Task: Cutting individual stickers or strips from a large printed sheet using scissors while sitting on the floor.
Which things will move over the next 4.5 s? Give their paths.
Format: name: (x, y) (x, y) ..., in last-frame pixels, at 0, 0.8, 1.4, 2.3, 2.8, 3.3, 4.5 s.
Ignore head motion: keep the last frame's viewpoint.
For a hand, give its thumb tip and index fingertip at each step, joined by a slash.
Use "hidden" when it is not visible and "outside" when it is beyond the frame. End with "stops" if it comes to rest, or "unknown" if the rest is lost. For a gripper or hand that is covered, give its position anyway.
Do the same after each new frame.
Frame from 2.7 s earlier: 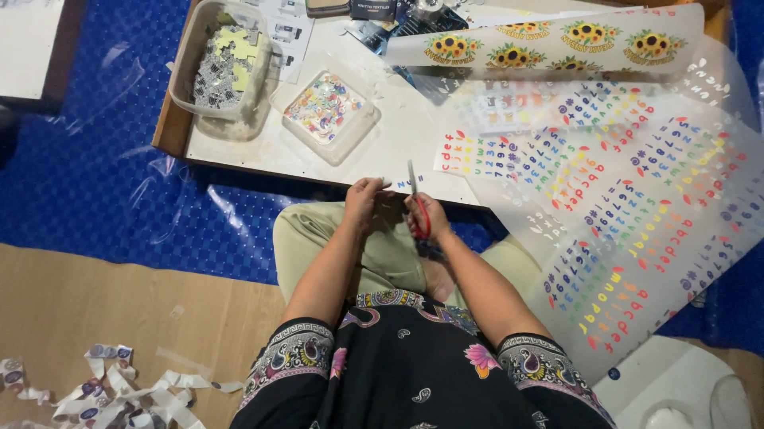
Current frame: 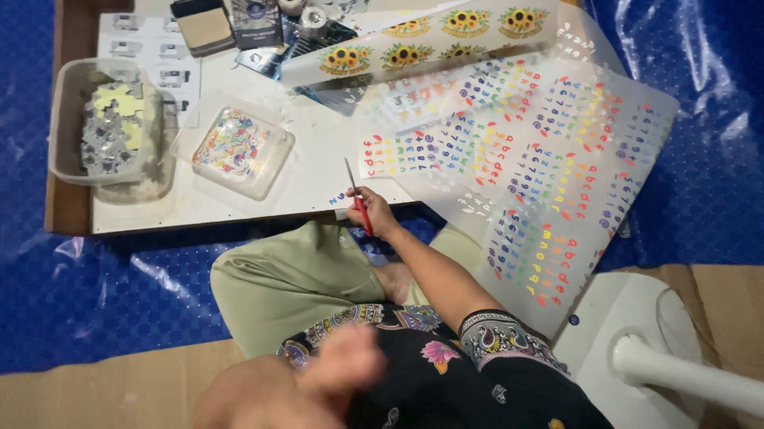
red-handled scissors: (358, 199) (353, 210) (345, 219) (333, 227) stops
small clear sticker strip with green characters: (341, 213) (334, 222) (313, 210) (317, 213) stops
left hand: (460, 372)/(469, 345) (332, 225)/(331, 222) (309, 210)/(308, 211) (312, 214)/(311, 217) (320, 217)/(318, 219) stops
right hand: (348, 215)/(347, 198) (340, 224)/(340, 206) (332, 231)/(337, 220) (323, 238)/(325, 235) (331, 238)/(333, 239) stops

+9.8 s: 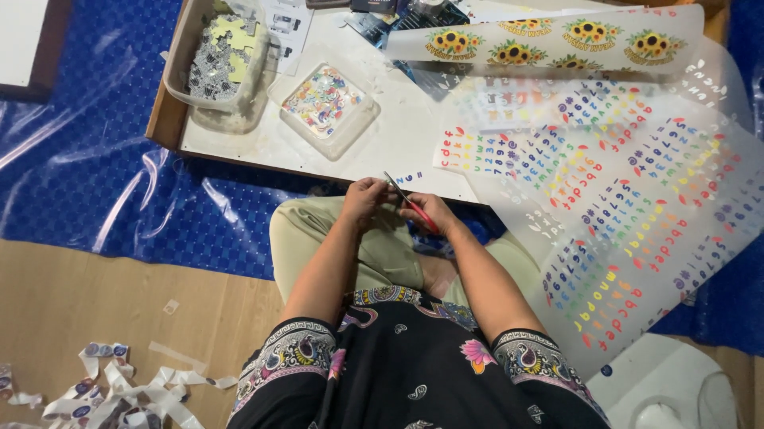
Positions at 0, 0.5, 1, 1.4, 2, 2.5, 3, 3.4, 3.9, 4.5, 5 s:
left hand: (385, 183)/(385, 185) (382, 181)/(382, 185) (381, 181)/(380, 186) (382, 182)/(381, 187) (380, 183)/(380, 186) (386, 188)/(386, 190) (386, 189)/(387, 190) (386, 191)/(386, 192) (390, 192)/(391, 195) stops

